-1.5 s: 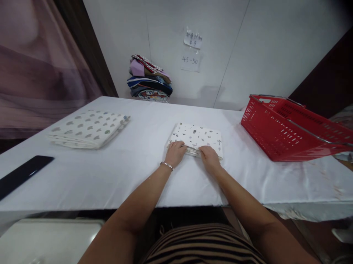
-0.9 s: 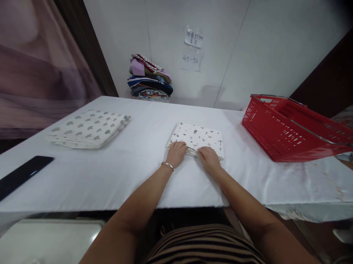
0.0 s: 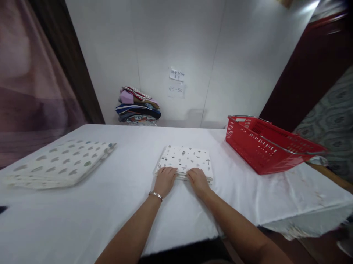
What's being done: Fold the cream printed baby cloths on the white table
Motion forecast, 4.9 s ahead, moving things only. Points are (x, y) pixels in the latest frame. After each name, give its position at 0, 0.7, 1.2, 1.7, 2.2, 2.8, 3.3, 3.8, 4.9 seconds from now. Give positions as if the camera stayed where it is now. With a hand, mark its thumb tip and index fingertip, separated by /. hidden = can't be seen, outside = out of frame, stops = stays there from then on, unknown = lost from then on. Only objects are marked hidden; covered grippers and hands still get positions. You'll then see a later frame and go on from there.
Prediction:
left hand: (176, 174)/(178, 171) (174, 174)/(177, 173) (169, 173)/(172, 173) (159, 174)/(164, 171) (159, 175)/(163, 171) (158, 171)/(159, 169) (159, 171)/(159, 171) (159, 172)/(160, 169) (159, 172)/(159, 172)
right hand: (188, 175)/(186, 175) (190, 176)/(187, 175) (202, 179)/(196, 176) (206, 182)/(200, 176) (209, 183)/(204, 178) (185, 176)/(181, 173) (175, 173)/(174, 175) (175, 173)/(175, 175) (173, 170)/(173, 173)

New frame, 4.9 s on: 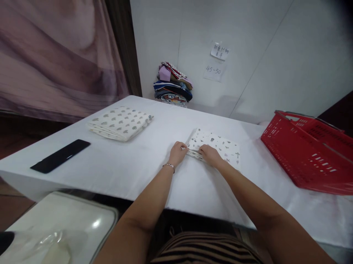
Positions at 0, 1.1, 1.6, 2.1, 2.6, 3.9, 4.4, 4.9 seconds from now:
left hand: (187, 149)/(187, 149) (187, 149)/(188, 150) (188, 147)/(189, 150) (187, 147)/(188, 150) (188, 146)/(187, 151) (186, 148)/(190, 148) (192, 141)/(186, 139) (200, 153)/(192, 147)
right hand: (200, 151)/(199, 154) (194, 150)/(193, 150) (194, 148)/(192, 150) (192, 148)/(192, 151) (190, 150)/(190, 152) (242, 175)/(239, 169) (238, 160)/(237, 168) (244, 162)/(246, 166)

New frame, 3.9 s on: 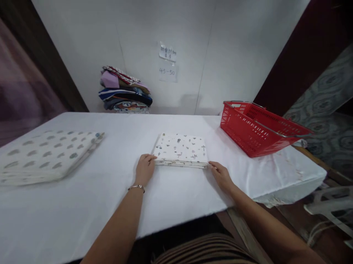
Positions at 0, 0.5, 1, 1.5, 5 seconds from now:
folded cream baby cloth with small mixed prints: (181, 150) (181, 150) (187, 153) (187, 153) (175, 155)
left hand: (152, 160)/(157, 159) (158, 151)/(152, 150) (168, 160)/(161, 157) (172, 166)/(164, 161) (172, 171)/(168, 172)
right hand: (211, 167)/(208, 163) (205, 155)/(206, 163) (211, 154)/(213, 157) (194, 153)/(191, 148) unknown

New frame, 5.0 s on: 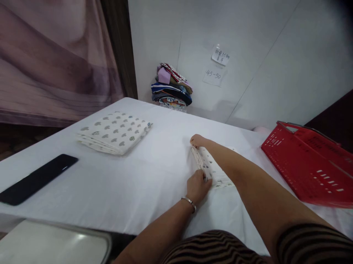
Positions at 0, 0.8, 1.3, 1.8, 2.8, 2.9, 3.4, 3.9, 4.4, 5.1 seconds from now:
folded cream baby cloth with small mixed prints: (215, 165) (222, 165) (224, 166) (225, 165) (216, 164) (216, 164) (225, 164) (228, 167) stops
left hand: (209, 180)/(205, 179) (209, 179)/(205, 179) (197, 160)/(197, 164) (199, 148)/(193, 150) (195, 146)/(192, 148) (196, 145)/(192, 148) (215, 176)/(212, 179) (206, 184)/(206, 185) (208, 188)/(206, 189) (207, 187)/(206, 189)

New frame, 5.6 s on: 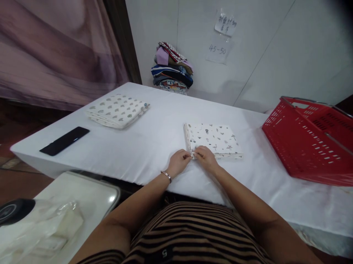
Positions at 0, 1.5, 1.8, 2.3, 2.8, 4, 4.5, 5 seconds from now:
left hand: (191, 157)/(190, 159) (189, 158)/(191, 160) (186, 150)/(188, 152) (190, 126)/(185, 125) (189, 126)/(186, 130) (185, 123)/(181, 124) (189, 120)/(187, 118) (199, 140)/(196, 132)

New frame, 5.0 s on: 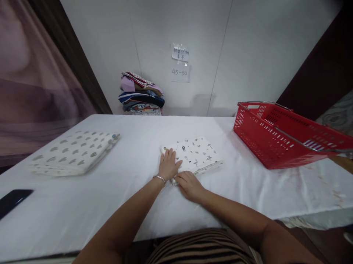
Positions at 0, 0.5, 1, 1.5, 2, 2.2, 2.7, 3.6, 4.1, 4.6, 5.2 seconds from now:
left hand: (180, 161)/(175, 153) (180, 161)/(175, 153) (179, 162)/(175, 153) (179, 161)/(174, 152) (174, 159)/(165, 151) (171, 155)/(165, 144) (180, 161)/(177, 153) (194, 173)/(198, 168) (191, 176)/(195, 168) (166, 178)/(168, 170) (163, 167)/(162, 171)
right hand: (180, 185)/(173, 181) (198, 154)/(199, 147) (193, 145)/(195, 138) (200, 143)/(201, 138) (212, 156)/(215, 154) (210, 160)/(212, 160) (219, 163)/(215, 164) (219, 173)/(216, 162) (215, 170)/(216, 161) (215, 170)/(214, 163) (213, 170)/(217, 160)

